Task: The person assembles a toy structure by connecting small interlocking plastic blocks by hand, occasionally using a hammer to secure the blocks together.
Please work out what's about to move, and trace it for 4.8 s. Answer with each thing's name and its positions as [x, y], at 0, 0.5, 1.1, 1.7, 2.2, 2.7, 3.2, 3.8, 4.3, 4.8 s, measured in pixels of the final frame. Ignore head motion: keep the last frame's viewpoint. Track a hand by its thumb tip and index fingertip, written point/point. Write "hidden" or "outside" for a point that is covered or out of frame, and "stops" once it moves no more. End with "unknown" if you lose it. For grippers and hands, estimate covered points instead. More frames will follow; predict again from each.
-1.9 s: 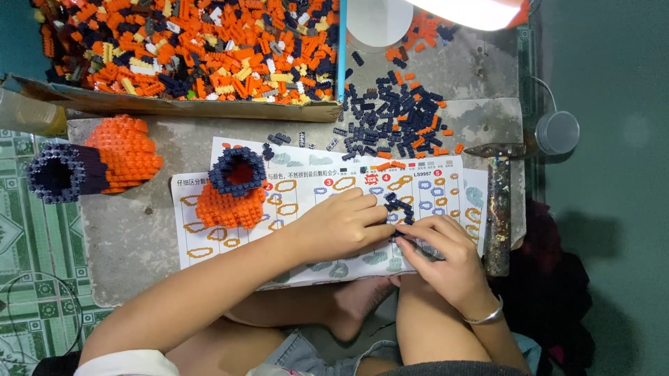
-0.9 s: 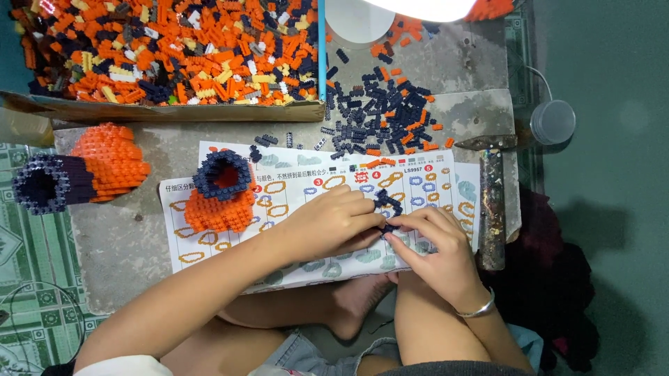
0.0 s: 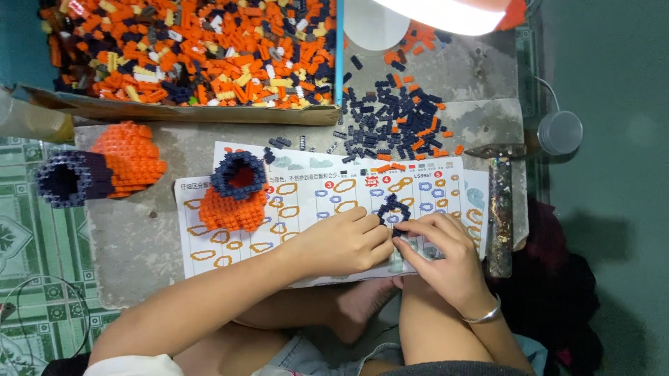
navy block ring: [394, 214] [398, 223] [401, 224] [404, 225] [403, 223] [402, 221] [400, 228] stops
small navy brick: hidden hidden hidden [436, 206] [404, 210] [375, 213] [373, 215] [385, 222] stops
left hand: [388, 243]/[383, 239] [383, 242]/[383, 233] [385, 235]/[390, 236] [388, 234]/[400, 206] [363, 202]/[381, 189] [367, 228]/[376, 192] [372, 221]/[373, 209] [378, 227]/[383, 217] [377, 228]/[377, 219] [379, 230]/[377, 221]
right hand: [398, 239]/[397, 226] [401, 250]/[399, 232] [286, 163]/[264, 152] [436, 214]/[438, 202] [378, 233]/[378, 226] [396, 246]/[405, 205] [398, 251]/[403, 222] [397, 249]/[395, 228] stops

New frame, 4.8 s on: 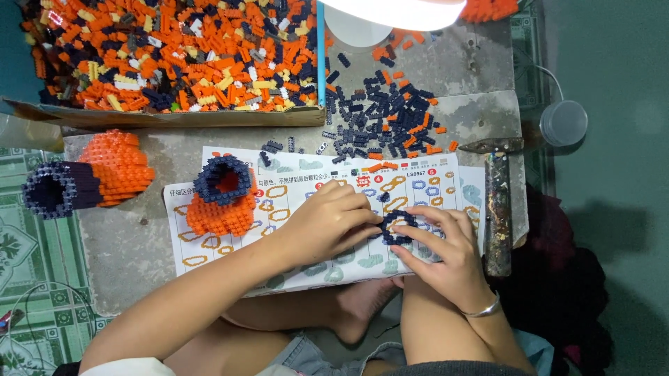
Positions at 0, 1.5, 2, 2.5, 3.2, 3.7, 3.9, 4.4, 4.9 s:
navy block ring: [397, 227] [398, 227] [399, 227] [403, 227] [404, 231] [408, 236] [412, 241] [424, 244] [477, 230]
orange and navy hollow block structure: [222, 197] [222, 197] [222, 197] [222, 197] [222, 197] [255, 215] [309, 236] [338, 243] [342, 240]
left hand: [375, 232]/[374, 222] [379, 229]/[375, 224] [378, 229]/[375, 225] [376, 223]/[380, 224] [312, 265]/[331, 249] [278, 242]/[219, 193] [339, 263]/[289, 207] [318, 183]/[332, 171] [330, 253]/[365, 207]
right hand: [397, 250]/[396, 229] [395, 246]/[393, 228] [394, 246]/[394, 229] [397, 242]/[395, 231] [401, 253]/[417, 210] [407, 257]/[420, 219] [407, 263]/[423, 224] [420, 270]/[433, 227] [470, 256]/[498, 211]

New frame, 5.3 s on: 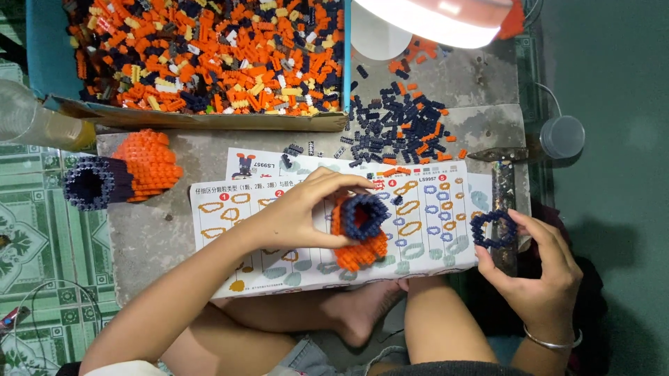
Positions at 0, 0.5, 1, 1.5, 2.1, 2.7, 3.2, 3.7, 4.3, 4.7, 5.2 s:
navy block ring: [493, 230] [487, 230] [463, 231] [443, 232] [442, 233] [447, 238] [432, 252] [434, 248] [483, 211] [383, 232] [382, 233]
left hand: [348, 245]/[371, 188] [349, 246]/[373, 191] [346, 241]/[368, 203] [347, 242]/[370, 201] [347, 241]/[370, 202] [348, 244]/[371, 204] [351, 251]/[371, 210] stops
right hand: [483, 251]/[519, 213] [479, 251]/[508, 215] [457, 255]/[476, 215] [439, 258]/[449, 218] [439, 259]/[448, 220] [440, 264]/[449, 222] [427, 285]/[437, 246] [433, 273]/[450, 228] [476, 238]/[515, 191] [384, 263]/[379, 234] [387, 264]/[383, 215]

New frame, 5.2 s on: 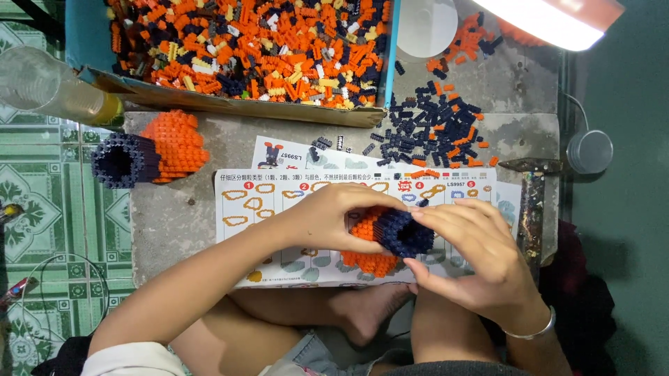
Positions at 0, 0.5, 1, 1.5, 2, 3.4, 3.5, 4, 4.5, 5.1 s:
paint-speckled hammer: [533, 216] [533, 216] [533, 216] [527, 217] [516, 265] [447, 296] [460, 297] [496, 288] [464, 291] [460, 290]
left hand: [379, 251]/[401, 212] [388, 231]/[403, 210] [385, 232]/[400, 210] [386, 231]/[401, 210] [382, 231]/[401, 209] [380, 232]/[399, 208] [380, 232]/[397, 209] [387, 272]/[408, 210] [401, 256]/[404, 191] [395, 261]/[399, 178]
right hand: [412, 266]/[416, 217] [410, 264]/[421, 206] [409, 263]/[418, 206] [505, 258]/[538, 235] [520, 312]/[537, 275] [484, 351]/[470, 315] [493, 349]/[489, 320] [528, 353]/[520, 317] [495, 347]/[492, 318] [496, 347]/[491, 316]

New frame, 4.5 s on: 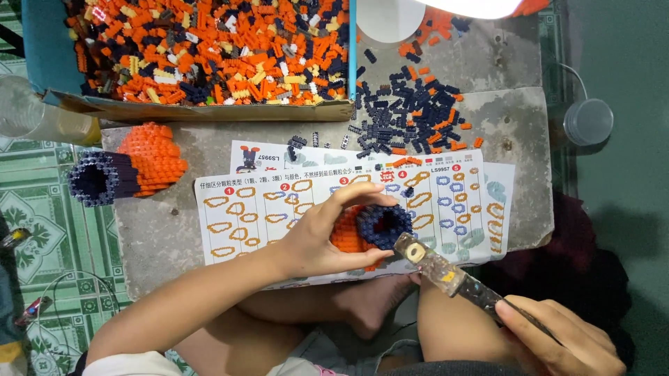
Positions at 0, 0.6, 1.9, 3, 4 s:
paint-speckled hammer: [460, 282] [456, 281] [446, 284] [435, 284] [450, 269]
left hand: [387, 252]/[381, 185] [383, 256]/[377, 171] [378, 257]/[382, 179] [372, 253]/[384, 190] [360, 247]/[385, 184]
right hand: [501, 338]/[494, 308] [501, 338]/[492, 306] [486, 339]/[475, 310] [480, 336]/[463, 302] [489, 327]/[478, 292]

